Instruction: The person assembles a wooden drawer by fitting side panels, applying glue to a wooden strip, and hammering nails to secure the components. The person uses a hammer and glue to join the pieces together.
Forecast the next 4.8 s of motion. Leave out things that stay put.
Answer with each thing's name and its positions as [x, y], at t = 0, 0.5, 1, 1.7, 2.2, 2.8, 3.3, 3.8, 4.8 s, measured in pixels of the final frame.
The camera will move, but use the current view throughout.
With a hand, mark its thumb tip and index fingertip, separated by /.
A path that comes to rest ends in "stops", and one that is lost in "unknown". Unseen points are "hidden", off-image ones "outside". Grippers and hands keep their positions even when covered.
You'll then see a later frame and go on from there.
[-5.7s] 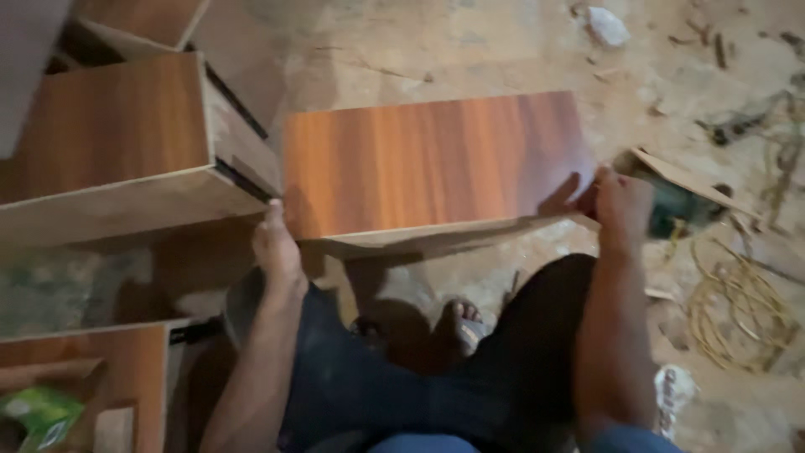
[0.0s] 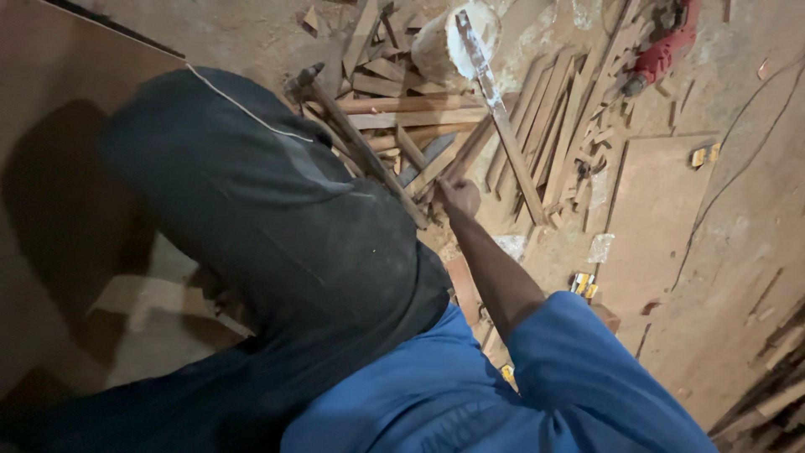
wooden strip with mitred ends: [472, 148] [609, 136] [19, 423] outside outside outside outside outside outside
right hand: [437, 175]/[448, 187] [550, 133]/[547, 139] outside/[117, 444] outside outside outside outside outside outside

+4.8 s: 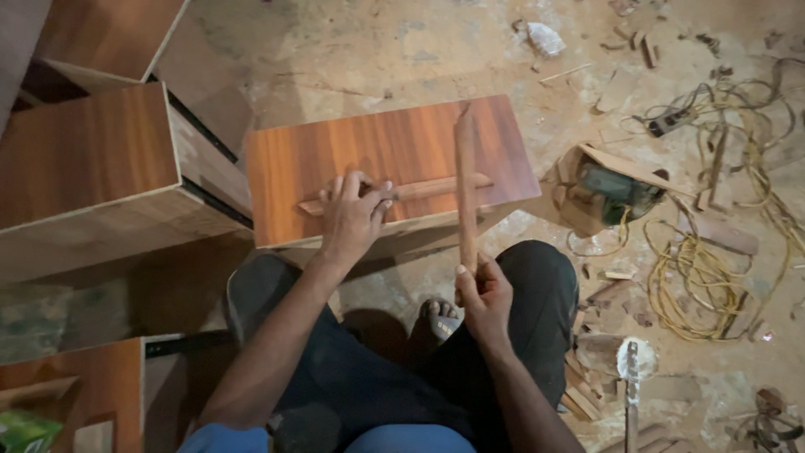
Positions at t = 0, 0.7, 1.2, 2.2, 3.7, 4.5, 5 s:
wooden strip with mitred ends: [396, 194] [399, 190] [496, 232] [552, 345] [505, 311] stops
wooden strip with mitred ends: [467, 201] [473, 200] [516, 173] [588, 322] [544, 322] stops
left hand: [389, 203]/[389, 187] [387, 219]/[373, 187] [460, 282]/[464, 262] [448, 295]/[452, 288] stops
right hand: [462, 269]/[465, 250] [465, 264]/[466, 248] [487, 256]/[504, 244] [553, 348]/[554, 344] [535, 365]/[547, 366] stops

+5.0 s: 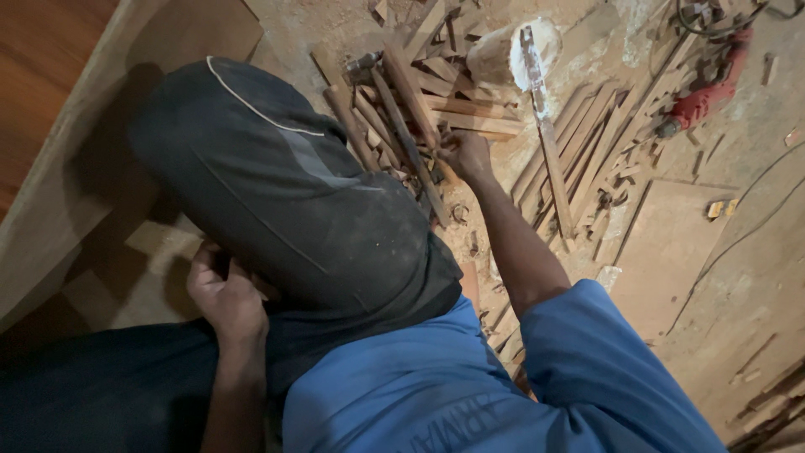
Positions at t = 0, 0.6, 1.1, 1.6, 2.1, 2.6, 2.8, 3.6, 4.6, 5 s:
wooden strip with mitred ends: [413, 103] [416, 98] [419, 108] [444, 122] [523, 181] [534, 174] [542, 173] [504, 149] [493, 168] [502, 176]
left hand: [242, 248]/[237, 236] [247, 247]/[243, 234] [251, 240]/[245, 226] [258, 235]/[247, 218] [265, 234]/[257, 218] [272, 237]/[263, 216] [274, 236]/[268, 217] [271, 238]/[270, 234] [275, 246]/[269, 246] [278, 257]/[270, 249]
right hand: [437, 155]/[445, 144] [439, 154]/[446, 145] [435, 159]/[450, 141] [449, 178]/[461, 167] [498, 213]/[502, 213] [515, 193]/[517, 191] [517, 194]/[520, 194] [468, 174]/[458, 183] [471, 182]/[456, 182] [469, 144]/[466, 145]

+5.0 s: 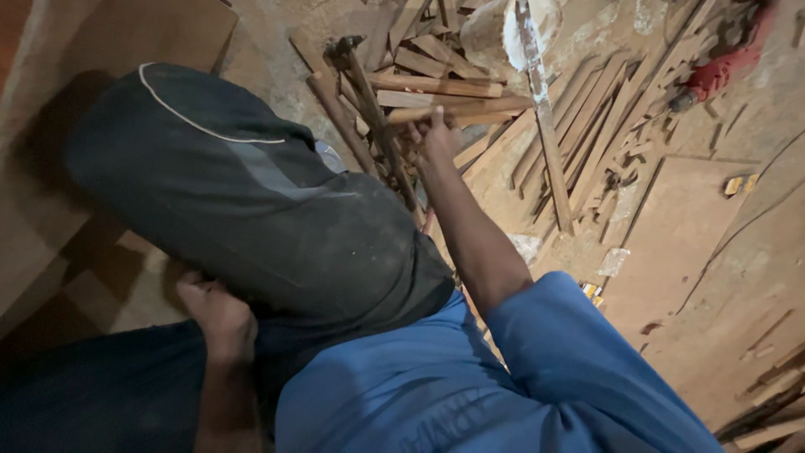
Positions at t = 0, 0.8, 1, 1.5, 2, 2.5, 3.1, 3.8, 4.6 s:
wooden strip with mitred ends: [459, 109] [462, 107] [501, 110] [493, 106] [502, 106] [485, 86] [466, 83] [466, 80] [460, 85]
left hand: [232, 262]/[223, 254] [238, 259]/[228, 263] [230, 261]/[220, 260] [228, 257]/[228, 253] [223, 252]/[218, 242] [218, 256]/[210, 242] [229, 265]/[224, 252] [238, 261]/[237, 258] [258, 274]/[251, 281]
right hand: [442, 108]/[439, 109] [449, 108]/[449, 113] [478, 132]/[486, 142] [481, 136]/[484, 138] [492, 125]/[499, 131] [474, 114]/[495, 111] [482, 108]/[495, 101] [481, 105]/[496, 97] [482, 107]/[500, 93]

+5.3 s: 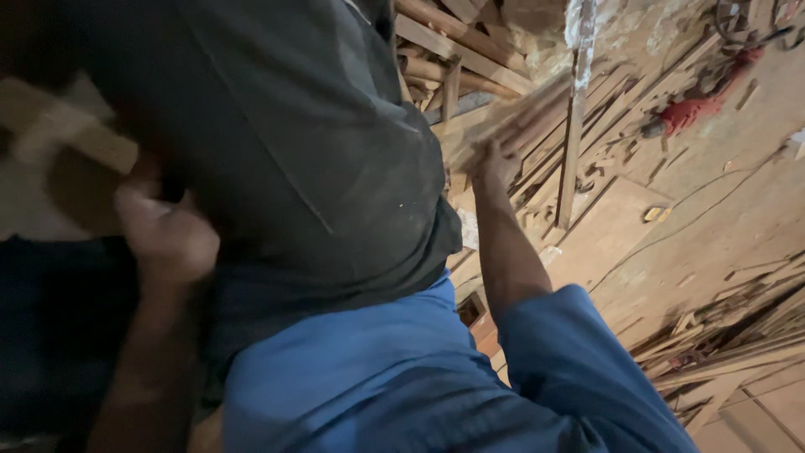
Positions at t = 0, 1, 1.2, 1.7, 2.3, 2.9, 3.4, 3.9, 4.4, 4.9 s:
wooden strip with mitred ends: [516, 123] outside outside outside outside outside outside outside outside outside
right hand: [492, 142]/[502, 147] outside outside outside outside outside outside outside outside outside

